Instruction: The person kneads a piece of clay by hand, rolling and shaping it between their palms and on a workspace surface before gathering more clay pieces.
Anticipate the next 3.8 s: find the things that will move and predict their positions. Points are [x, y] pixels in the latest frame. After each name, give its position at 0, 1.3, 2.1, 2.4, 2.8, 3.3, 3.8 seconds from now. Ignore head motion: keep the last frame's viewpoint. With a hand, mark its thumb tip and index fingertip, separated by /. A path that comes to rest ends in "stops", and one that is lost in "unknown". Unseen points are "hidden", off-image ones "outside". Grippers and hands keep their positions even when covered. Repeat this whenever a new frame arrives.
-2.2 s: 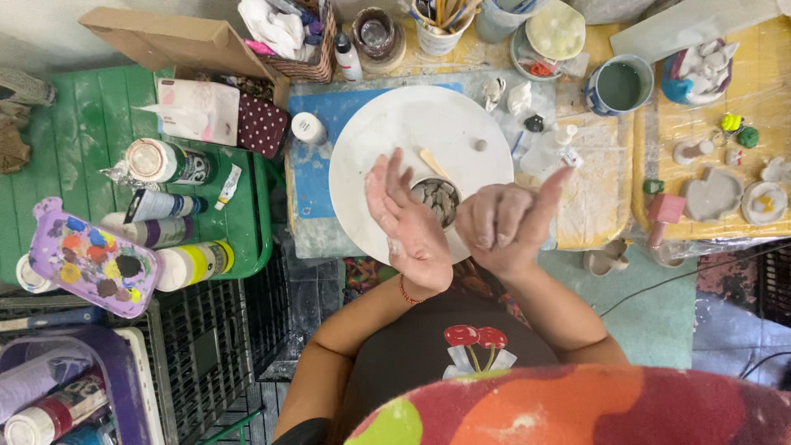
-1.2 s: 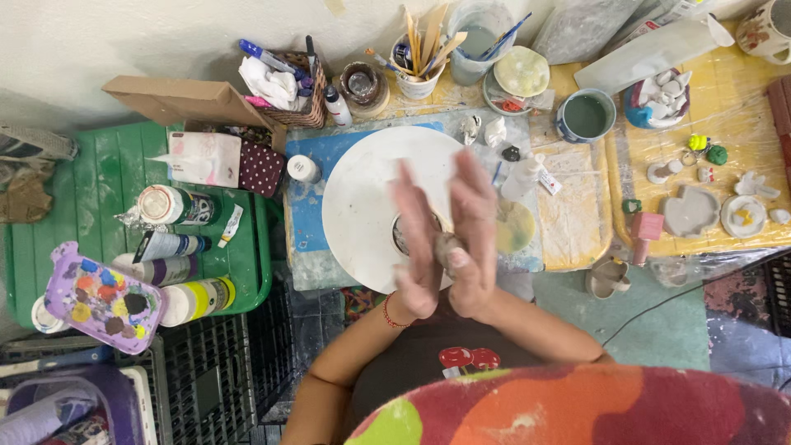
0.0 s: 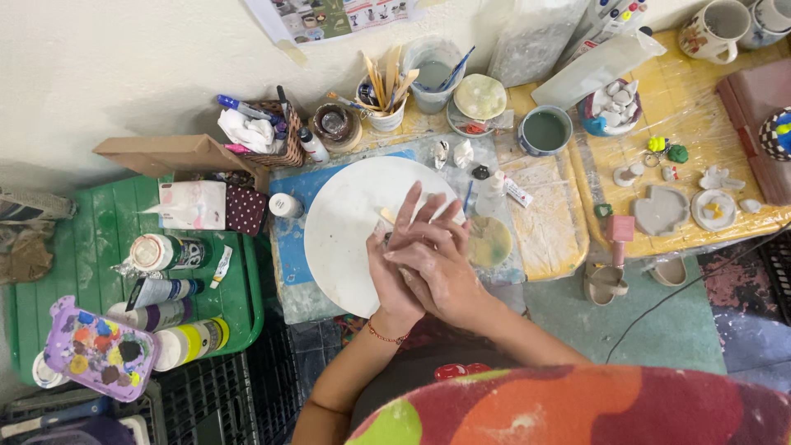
gray clay lump: hidden [432, 266] [457, 262] [434, 255] hidden hidden hidden
left hand: [371, 232]/[420, 187] [398, 237]/[423, 203] [383, 228]/[418, 181] [411, 290]/[416, 198] [407, 323]/[411, 233] [343, 291]/[339, 182] [258, 250]/[306, 160]
right hand: [400, 271]/[395, 255] [421, 275]/[449, 214] [455, 253]/[448, 279] [425, 252]/[428, 178] [427, 237]/[421, 147] [394, 281]/[373, 145] [334, 352]/[312, 235]

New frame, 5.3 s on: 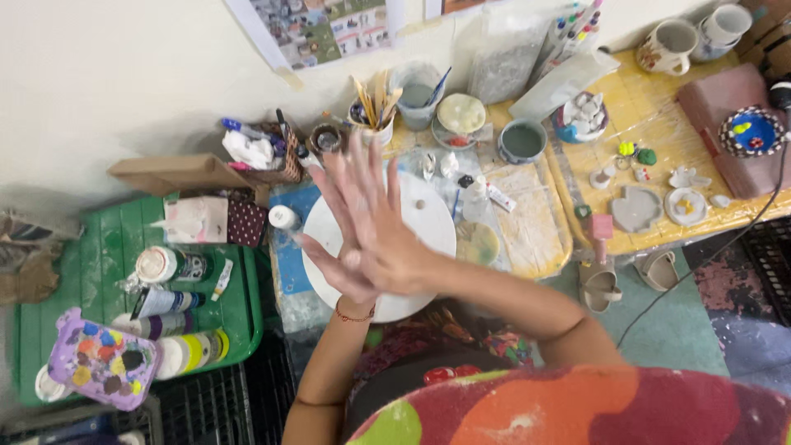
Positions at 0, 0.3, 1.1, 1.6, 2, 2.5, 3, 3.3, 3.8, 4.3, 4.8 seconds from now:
gray clay lump: hidden hidden [383, 247] [383, 255] [383, 263] [386, 265] [417, 266] [418, 286] [422, 287] [409, 261] [466, 268]
left hand: [290, 239]/[316, 163] [287, 245]/[312, 171] [327, 208]/[378, 167] [330, 233]/[367, 185] [332, 229]/[369, 177] [339, 216]/[382, 173] [362, 218]/[437, 223] [391, 240]/[432, 275] [413, 247]/[423, 292] [378, 242]/[415, 252] [457, 268]/[436, 227]
right hand: [302, 245]/[322, 166] [324, 268]/[320, 180] [404, 264]/[375, 239] [332, 254]/[319, 193] [450, 244]/[439, 204] [391, 258]/[378, 203] [423, 279]/[424, 246] [413, 294]/[415, 265] [413, 316]/[410, 252] [416, 299]/[439, 233] [484, 255]/[483, 263]

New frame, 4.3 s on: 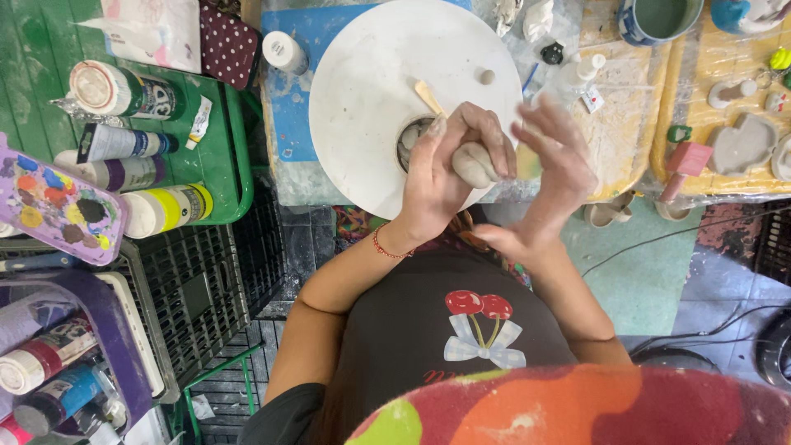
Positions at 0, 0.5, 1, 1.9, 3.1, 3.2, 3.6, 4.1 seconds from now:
gray clay lump: [475, 164] [550, 194] [530, 201] [540, 190] [485, 195] [486, 195] [507, 156] [491, 176]
small clear spray bottle: [570, 83] [570, 83] [570, 83] [570, 83] [570, 83] [570, 83] [627, 99] [598, 191]
left hand: [437, 124]/[486, 151] [555, 204]/[539, 127] [529, 194]/[543, 179] [519, 212]/[517, 184] [476, 149]/[490, 197] [475, 149]/[482, 199] [517, 170]/[525, 147] [504, 181]/[525, 174]
right hand: [475, 224]/[535, 135] [583, 182]/[557, 178] [562, 176]/[539, 181] [534, 175]/[534, 173] [566, 118]/[631, 91] [540, 108]/[605, 72] [607, 106]/[628, 81] [623, 202]/[627, 120]

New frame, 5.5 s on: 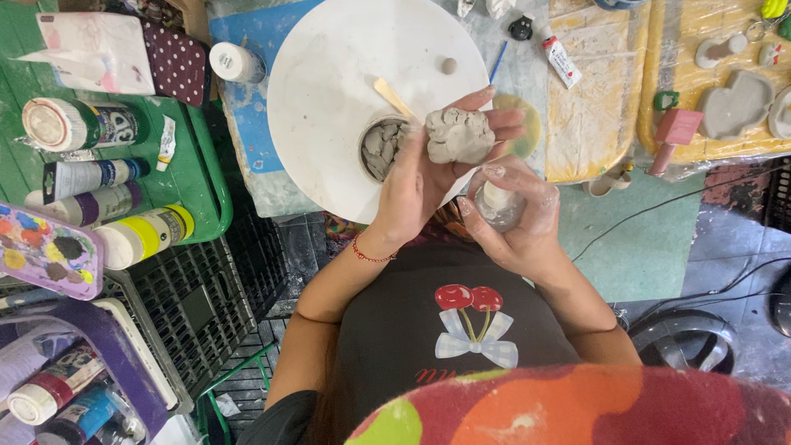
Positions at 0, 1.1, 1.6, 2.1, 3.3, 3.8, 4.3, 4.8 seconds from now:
gray clay lump: [459, 135] [454, 155] [428, 142] [437, 132] [433, 134] [433, 159] [427, 161] [445, 123]
small clear spray bottle: [498, 203] [530, 204] [500, 216] [489, 214] [483, 229] stops
left hand: [411, 120]/[484, 99] [435, 157]/[467, 137] [418, 129]/[445, 123] [394, 123]/[444, 99] [397, 154]/[447, 99] [422, 158]/[443, 143] [420, 155]/[436, 163] [459, 151]/[464, 106]
right hand: [465, 200]/[497, 173] [479, 193]/[554, 178] [461, 214]/[509, 191] [455, 213]/[485, 188] [444, 230]/[471, 204] [449, 236]/[476, 209] stops

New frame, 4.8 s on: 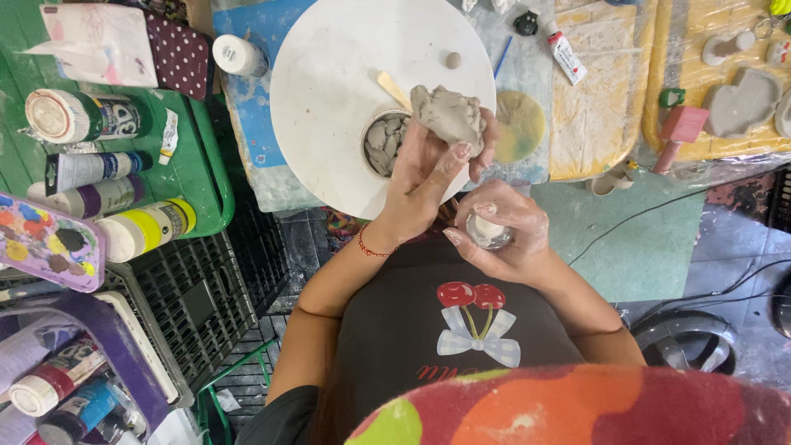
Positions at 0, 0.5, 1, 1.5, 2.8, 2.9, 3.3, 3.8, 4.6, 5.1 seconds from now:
gray clay lump: [447, 119] [450, 135] [462, 123] [445, 124] [464, 147] [466, 152] [453, 159] [452, 189] [439, 170] [404, 180]
small clear spray bottle: [489, 229] [485, 236] [509, 214] [496, 220] [500, 221] [499, 220] [493, 228] [492, 235] [487, 239] [484, 239]
left hand: [462, 148]/[468, 102] [465, 156]/[472, 132] [419, 139]/[477, 109] [397, 104]/[473, 118] [476, 176]/[473, 105] [473, 184]/[471, 106] [468, 175]/[482, 123] [449, 157]/[466, 151] [420, 165]/[437, 165] [390, 140]/[410, 171]
right hand: [450, 232]/[478, 207] [448, 240]/[474, 214] [472, 206]/[517, 188] [462, 215]/[496, 193] [463, 216]/[501, 193] [463, 215]/[499, 194] [456, 227]/[483, 203] [454, 233]/[480, 216] [449, 237]/[473, 223] [445, 237]/[469, 223]

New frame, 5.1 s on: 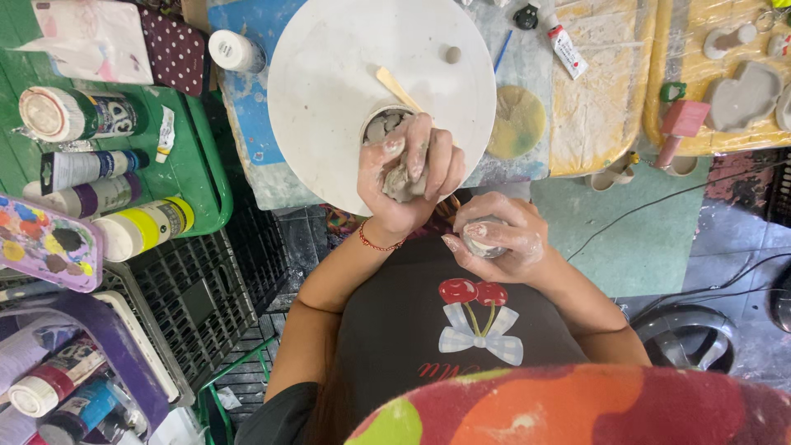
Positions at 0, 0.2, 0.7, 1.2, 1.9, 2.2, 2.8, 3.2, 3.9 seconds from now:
gray clay lump: [404, 178] [405, 172] [406, 159] [421, 158] [413, 170] [415, 167] [422, 177] [424, 176] [441, 192]
small clear spray bottle: [484, 237] [482, 236] [477, 234] [476, 221] [475, 240] [475, 244] [480, 230] [484, 235] [508, 203]
left hand: [390, 138]/[410, 169] [400, 122]/[410, 162] [383, 140]/[414, 130] [379, 160]/[440, 43] [406, 125]/[412, 163] [411, 127]/[414, 162] [394, 150]/[464, 103] [391, 155]/[447, 123] [453, 182]/[447, 129]
right hand: [445, 235]/[469, 221] [443, 235]/[465, 220] [440, 230]/[462, 214] [441, 211]/[461, 190] [441, 237]/[456, 228] [441, 246]/[452, 237] [443, 223]/[462, 211] [446, 229]/[466, 220] [449, 217]/[498, 182]

